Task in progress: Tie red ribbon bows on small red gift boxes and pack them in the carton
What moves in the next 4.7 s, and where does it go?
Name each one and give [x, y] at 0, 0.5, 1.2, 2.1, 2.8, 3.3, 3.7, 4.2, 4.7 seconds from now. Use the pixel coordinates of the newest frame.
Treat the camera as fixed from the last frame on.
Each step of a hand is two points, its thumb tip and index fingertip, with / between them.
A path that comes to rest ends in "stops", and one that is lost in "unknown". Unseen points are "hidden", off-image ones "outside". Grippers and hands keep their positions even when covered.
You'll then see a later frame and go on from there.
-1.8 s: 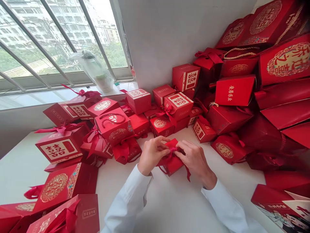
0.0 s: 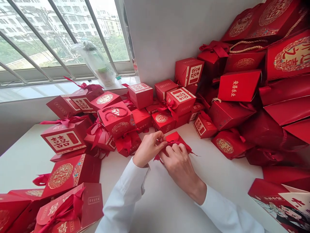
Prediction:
right hand: [169, 154]/[163, 155] [177, 163]/[173, 165] [180, 143]/[178, 139] [183, 133]/[179, 133] [180, 139]/[176, 139] [185, 140]/[180, 141] [182, 142]/[178, 144] [182, 142]/[178, 144] [186, 136]/[181, 141]

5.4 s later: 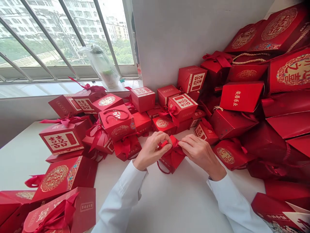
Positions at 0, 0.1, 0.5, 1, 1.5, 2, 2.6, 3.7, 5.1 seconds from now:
left hand: [170, 144]/[170, 147] [171, 144]/[170, 148] [166, 143]/[166, 146] [167, 141]/[168, 142] [174, 147]/[174, 149] [174, 149]/[171, 143] [171, 143]/[166, 148] [171, 146]/[169, 147] [172, 152]/[166, 149]
right hand: [183, 144]/[178, 146] [183, 144]/[179, 146] [186, 143]/[180, 146] [186, 143]/[180, 144] [185, 144]/[180, 145] [188, 143]/[183, 145] [183, 148]/[184, 151] [180, 144]/[186, 149] [180, 145]/[186, 148]

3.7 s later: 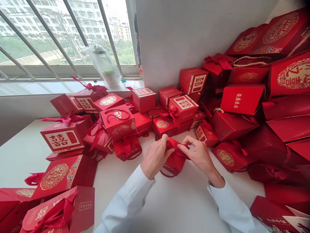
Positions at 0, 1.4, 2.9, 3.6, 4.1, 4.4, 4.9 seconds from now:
left hand: [172, 147]/[169, 148] [172, 153]/[166, 150] [182, 153]/[179, 149] [176, 146]/[175, 144] [170, 143]/[171, 141] [169, 144]/[171, 141] [174, 145]/[174, 142]
right hand: [180, 145]/[186, 150] [180, 146]/[186, 149] [182, 143]/[185, 145] [185, 140]/[188, 145] [187, 141]/[187, 140] [177, 152]/[177, 149] [174, 152]/[174, 151]

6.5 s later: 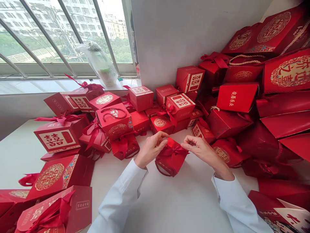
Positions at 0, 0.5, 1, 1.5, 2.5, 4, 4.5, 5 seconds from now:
left hand: [169, 139]/[169, 140] [176, 150]/[175, 152] [176, 149]/[174, 152] [176, 149]/[175, 152] [177, 151]/[177, 155] [173, 138]/[174, 136] [165, 147]/[164, 148] [157, 168]/[154, 170]
right hand: [181, 144]/[188, 149] [181, 142]/[189, 147] [184, 138]/[186, 138] [180, 149]/[182, 151] [182, 163]/[192, 170] [174, 152]/[173, 154] [177, 151]/[177, 154] [176, 151]/[179, 155]

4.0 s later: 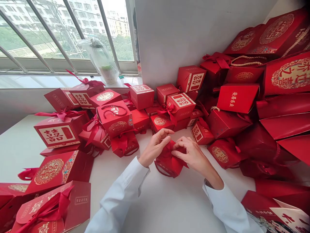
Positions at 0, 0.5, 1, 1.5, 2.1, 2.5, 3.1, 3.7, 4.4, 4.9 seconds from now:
left hand: [172, 136]/[174, 135] [165, 145]/[164, 146] [156, 166]/[153, 167] [171, 145]/[163, 150] [170, 153]/[163, 155] [166, 162]/[157, 161] [183, 162]/[183, 165] [167, 159]/[166, 157] [151, 153]/[152, 152] [167, 156]/[170, 154]
right hand: [173, 151]/[172, 153] [176, 150]/[176, 153] [175, 149]/[178, 153] [185, 148]/[184, 145] [185, 148]/[188, 152] [183, 146]/[184, 144] [183, 146]/[182, 143] [180, 146]/[179, 146] [183, 143]/[180, 142] [186, 148]/[185, 146]

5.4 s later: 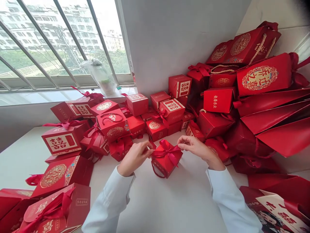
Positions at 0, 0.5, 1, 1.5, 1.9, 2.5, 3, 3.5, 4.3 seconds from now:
small red gift box with ribbon bow and cord handles: [166, 159] [165, 161] [170, 156] [155, 153] [161, 140] [162, 140] [163, 157] [177, 139] [177, 147]
left hand: [153, 150]/[152, 154] [153, 168]/[155, 156] [143, 149]/[146, 146] [118, 139]/[126, 122] [120, 133]/[129, 118] [147, 134]/[155, 120] [161, 155]/[167, 141] [183, 161]/[161, 124] [168, 139]/[173, 135]
right hand: [179, 145]/[179, 147] [171, 153]/[167, 147] [186, 136]/[184, 139] [198, 126]/[189, 115] [202, 123]/[196, 110] [175, 130]/[175, 119] [172, 135]/[174, 120] [184, 123]/[192, 109] [190, 124]/[193, 109]

